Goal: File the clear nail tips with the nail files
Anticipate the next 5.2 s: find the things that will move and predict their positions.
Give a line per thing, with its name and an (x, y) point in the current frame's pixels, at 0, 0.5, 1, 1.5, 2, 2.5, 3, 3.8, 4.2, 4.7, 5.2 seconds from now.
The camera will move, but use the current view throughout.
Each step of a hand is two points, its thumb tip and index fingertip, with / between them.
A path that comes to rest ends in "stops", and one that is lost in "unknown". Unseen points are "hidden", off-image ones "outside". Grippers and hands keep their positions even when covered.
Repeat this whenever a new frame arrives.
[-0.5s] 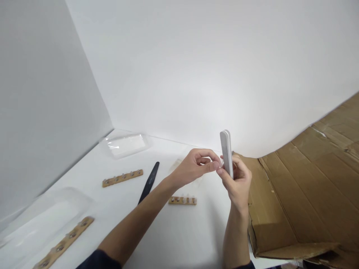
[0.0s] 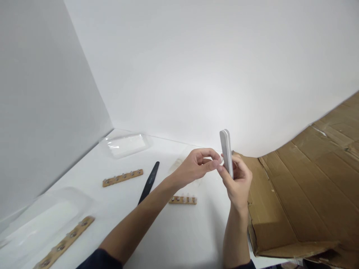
gray nail buffer file: (227, 158) (228, 157) (227, 158) (223, 159) (210, 164) (205, 205) (204, 228) (205, 224) (214, 206) (220, 203) (222, 204)
clear nail tip: (221, 161) (222, 160) (219, 163) (218, 165) (205, 173) (196, 219) (198, 242) (196, 240) (182, 210) hidden hidden
left hand: (224, 164)/(216, 166) (226, 165)/(217, 166) (220, 156)/(212, 164) (223, 159)/(215, 164) (198, 177)/(195, 173) (194, 226)/(193, 209) (197, 246)/(198, 232) (190, 243)/(199, 228) (182, 214)/(186, 203) (182, 199)/(186, 191) (182, 199)/(186, 192)
right hand: (218, 165)/(220, 160) (220, 164)/(221, 161) (219, 166)/(220, 163) (217, 169)/(218, 161) (205, 177)/(207, 170) (195, 223)/(195, 210) (196, 253)/(196, 235) (199, 241)/(194, 233) (211, 215)/(206, 210) (216, 210)/(218, 203) (217, 210)/(219, 205)

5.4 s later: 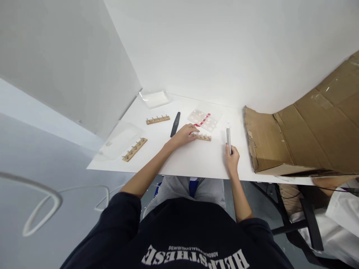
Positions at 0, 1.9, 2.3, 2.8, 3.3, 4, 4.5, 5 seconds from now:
clear nail tip: hidden hidden hidden (199, 133) (197, 133) (197, 135) (196, 134) (201, 142)
left hand: (197, 136)/(200, 133) (197, 136)/(199, 134) (197, 136)/(198, 134) (197, 136)/(199, 132) (196, 136)/(198, 134) (196, 137)/(198, 135) (196, 137)/(197, 134) (201, 145)/(203, 138)
right hand: (225, 146)/(227, 144) (225, 146)/(227, 144) (225, 145)/(226, 142) (200, 136)/(201, 132) (198, 137)/(199, 134) (199, 138)/(199, 136) (199, 138)/(199, 132) (203, 141)/(199, 144)

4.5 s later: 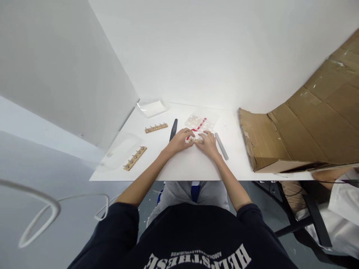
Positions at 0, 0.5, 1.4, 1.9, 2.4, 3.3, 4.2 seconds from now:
clear nail tip: (194, 139) (199, 146) (200, 151) stops
left hand: (195, 142)/(195, 139) (199, 148)/(200, 142) (199, 153)/(203, 147) (200, 153)/(201, 149) stops
right hand: (197, 143)/(197, 137) (200, 145)/(197, 148) (200, 150)/(197, 147) (200, 151)/(200, 152) (200, 151)/(199, 154) (200, 151)/(199, 154) (201, 151)/(198, 150)

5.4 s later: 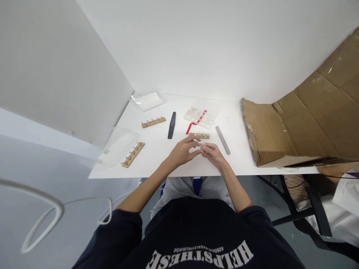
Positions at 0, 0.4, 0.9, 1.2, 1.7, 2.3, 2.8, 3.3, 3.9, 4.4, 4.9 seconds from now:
clear nail tip: (201, 149) (202, 148) (203, 147) (198, 140) (193, 133) (194, 133) hidden hidden (193, 134) stops
left hand: (202, 150)/(201, 148) (203, 150)/(204, 148) (203, 149)/(203, 147) (198, 141)/(198, 137) (193, 133)/(194, 132) (194, 134)/(194, 133) (194, 136)/(194, 134) (192, 137)/(196, 135) (190, 135)/(191, 136) stops
right hand: (201, 146)/(198, 144) (202, 146)/(198, 144) (203, 144)/(200, 145) (208, 139)/(200, 145) (211, 137)/(203, 143) stops

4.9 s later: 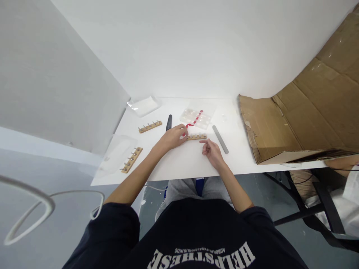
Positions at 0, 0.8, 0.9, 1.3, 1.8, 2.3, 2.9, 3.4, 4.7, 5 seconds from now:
clear nail tip: hidden hidden hidden hidden hidden hidden hidden (180, 119) (190, 123) (191, 123)
left hand: (186, 137)/(187, 137) (187, 136)/(187, 136) (186, 133)/(187, 131) (176, 121)/(182, 119) (177, 124)/(183, 119) (178, 124)/(182, 120) (178, 125)/(184, 122) (178, 123)/(182, 122) (189, 123)/(190, 125) (190, 124)/(191, 125)
right hand: (208, 138)/(200, 142) (185, 153)/(185, 157) (175, 158)/(178, 162) (166, 157)/(173, 163) (169, 153)/(175, 160) (169, 155)/(174, 161) (168, 156)/(173, 161) (167, 157)/(174, 162) (190, 123)/(190, 126) (190, 121)/(192, 127)

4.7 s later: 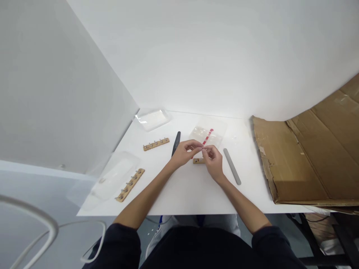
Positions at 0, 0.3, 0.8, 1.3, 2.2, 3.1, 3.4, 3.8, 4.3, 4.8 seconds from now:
black nail file: (176, 146) (176, 146) (176, 146) (181, 142) (195, 146) (201, 150) stops
clear nail tip: (204, 147) (204, 147) (208, 145) (210, 143) (207, 146) (204, 150) (204, 151) (204, 150) (203, 150) (209, 148)
left hand: (203, 148)/(203, 148) (203, 148)/(204, 149) (183, 142)/(180, 142) (187, 142)/(183, 140) (200, 145)/(202, 144) (201, 150)/(209, 152) (202, 151)/(207, 154) (200, 152)/(206, 156) (201, 150)/(209, 149) (203, 149)/(210, 149)
right hand: (204, 149)/(203, 151) (205, 147)/(205, 152) (210, 144)/(212, 149) (212, 142)/(214, 143) (207, 146)/(209, 147) (204, 149)/(206, 153) (204, 150)/(206, 152) (204, 151)/(206, 153) (204, 149)/(205, 151) (211, 145)/(211, 146)

